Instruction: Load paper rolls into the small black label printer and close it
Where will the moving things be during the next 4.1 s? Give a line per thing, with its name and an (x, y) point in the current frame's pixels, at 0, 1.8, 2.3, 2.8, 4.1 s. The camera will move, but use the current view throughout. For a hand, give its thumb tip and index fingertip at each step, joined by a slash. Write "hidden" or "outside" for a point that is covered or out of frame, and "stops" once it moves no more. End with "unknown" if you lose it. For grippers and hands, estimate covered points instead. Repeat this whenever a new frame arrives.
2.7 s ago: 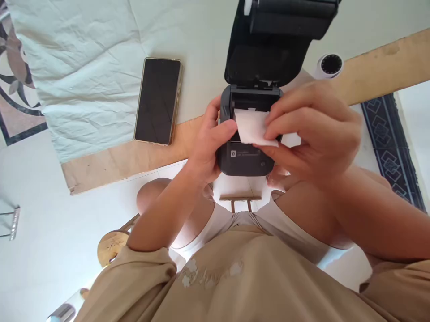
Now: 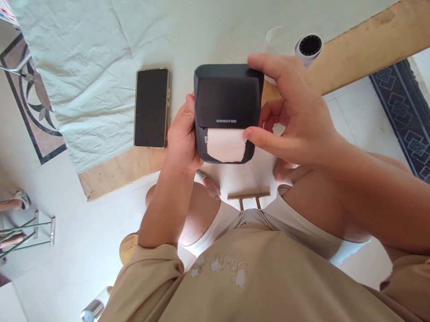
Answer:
white paper roll with narrow core: (226, 144) (365, 8) (347, 24) stops
thin paper roll with wide black core: (306, 54) (306, 54) (290, 60) (302, 48) hidden
left hand: (200, 97)/(206, 109) (194, 90)/(218, 91) (194, 88)/(218, 89) (190, 85)/(220, 92) (209, 83)/(224, 93)
right hand: (245, 137)/(239, 67) (322, 50)/(342, 2) (276, 83)/(275, 46) (283, 80)/(298, 22) (265, 97)/(267, 45)

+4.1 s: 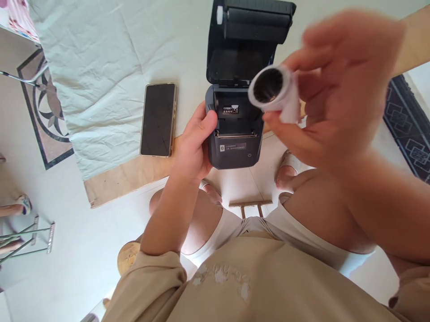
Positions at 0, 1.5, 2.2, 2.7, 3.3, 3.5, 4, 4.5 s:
small black label printer: (234, 123) (233, 126) (233, 128) (233, 128) (233, 125) (231, 124) (231, 125) (241, 130)
thin paper roll with wide black core: (275, 92) (237, 150) (237, 156) (236, 155) (235, 152) (232, 149) (230, 147) (245, 132)
left hand: (214, 100)/(228, 107) (227, 137)/(215, 97) (230, 124)/(225, 107) (228, 128)/(229, 104) (199, 103)/(220, 106) (200, 102)/(223, 106) (193, 104)/(212, 109) (230, 116)/(240, 105)
right hand: (266, 113)/(267, 71) (264, 96)/(253, 72) (245, 134)/(237, 90) (243, 136)/(236, 90) (255, 130)/(240, 82) (242, 141)/(240, 80) (237, 139)/(251, 73) (251, 109)/(247, 109)

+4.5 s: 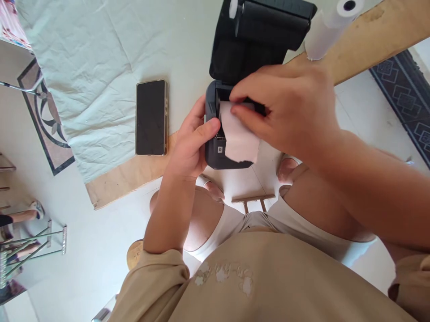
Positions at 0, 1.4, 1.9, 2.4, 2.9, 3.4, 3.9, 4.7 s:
small black label printer: (232, 123) (225, 119) (225, 117) (227, 115) (228, 118) (226, 120) (224, 119) (217, 120)
white paper roll with narrow core: (333, 28) (333, 28) (332, 18) (296, 38) (233, 93) (227, 112) (225, 121) (218, 153)
thin paper roll with wide black core: (238, 125) (268, 71) stops
left hand: (218, 108)/(229, 97) (200, 102)/(217, 104) (200, 101)/(215, 98) (210, 100)/(217, 94) (214, 103)/(220, 95) (213, 107)/(218, 96) (215, 135)/(201, 86) (184, 122)/(202, 83)
right hand: (242, 101)/(239, 101) (302, 59)/outside (326, 44)/outside (293, 73)/outside (247, 100)/(211, 81) (242, 98)/(222, 101) (264, 96)/(254, 85) (235, 115)/(226, 66)

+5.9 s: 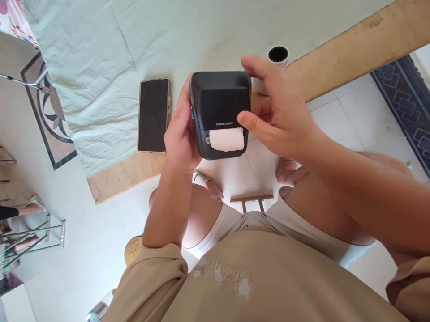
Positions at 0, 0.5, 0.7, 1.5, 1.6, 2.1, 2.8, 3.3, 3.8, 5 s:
white paper roll with narrow core: (226, 139) (225, 140) (225, 139) (231, 115) (229, 118) (264, 87) (336, 21) stops
thin paper roll with wide black core: (275, 61) (275, 61) (275, 61) (275, 61) (275, 61) (275, 61) (275, 61) (269, 72) (294, 37) (223, 98)
left hand: (182, 91)/(206, 87) (186, 90)/(208, 91) (183, 94)/(206, 90) (204, 110)/(216, 83) (203, 109)/(215, 82) (191, 90)/(207, 89) (195, 91)/(210, 91) (198, 94)/(209, 85) (196, 94)/(211, 89) (200, 93)/(213, 88)
right hand: (234, 118)/(231, 69) (239, 120)/(236, 76) (236, 130)/(233, 85) (241, 111)/(233, 104) (238, 117)/(234, 112) unknown

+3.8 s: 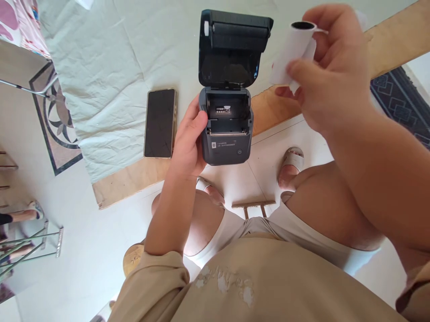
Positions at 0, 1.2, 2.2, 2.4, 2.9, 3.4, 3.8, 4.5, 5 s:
thin paper roll with wide black core: (294, 54) (229, 109) (232, 129) (234, 148) (235, 146) (234, 145) (234, 146) (231, 146) (233, 128)
left hand: (203, 104)/(217, 99) (207, 103)/(219, 98) (226, 136)/(212, 97) (230, 134)/(216, 106) (224, 116)/(221, 101) (221, 115)/(220, 101) (220, 117)/(219, 103) (198, 105)/(216, 100) (209, 107)/(219, 98)
right hand: (291, 73)/(298, 21) (237, 114)/(243, 122) (288, 59)/(287, 10) (248, 104)/(246, 72) (236, 127)/(235, 96) (235, 127)/(236, 98) (236, 127)/(237, 99) (241, 142)/(234, 100) (252, 106)/(260, 92)

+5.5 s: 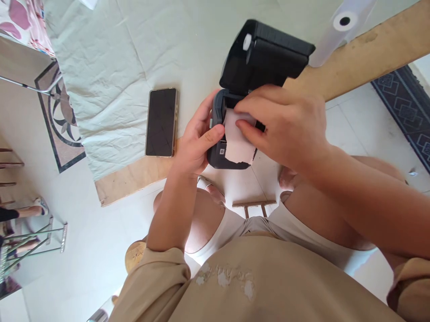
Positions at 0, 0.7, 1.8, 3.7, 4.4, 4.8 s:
small black label printer: (234, 125) (225, 120) (227, 121) stops
white paper roll with narrow core: (335, 38) hidden (334, 29) hidden (227, 127) (233, 129)
thin paper roll with wide black core: (239, 128) (319, 54) (268, 87) stops
left hand: (223, 114)/(227, 94) (205, 105)/(216, 98) (209, 107)/(216, 95) (213, 106)/(218, 100) (220, 127)/(210, 94) (226, 143)/(206, 88)
right hand: (244, 113)/(246, 116) (289, 60)/(300, 59) (319, 62)/outside unknown

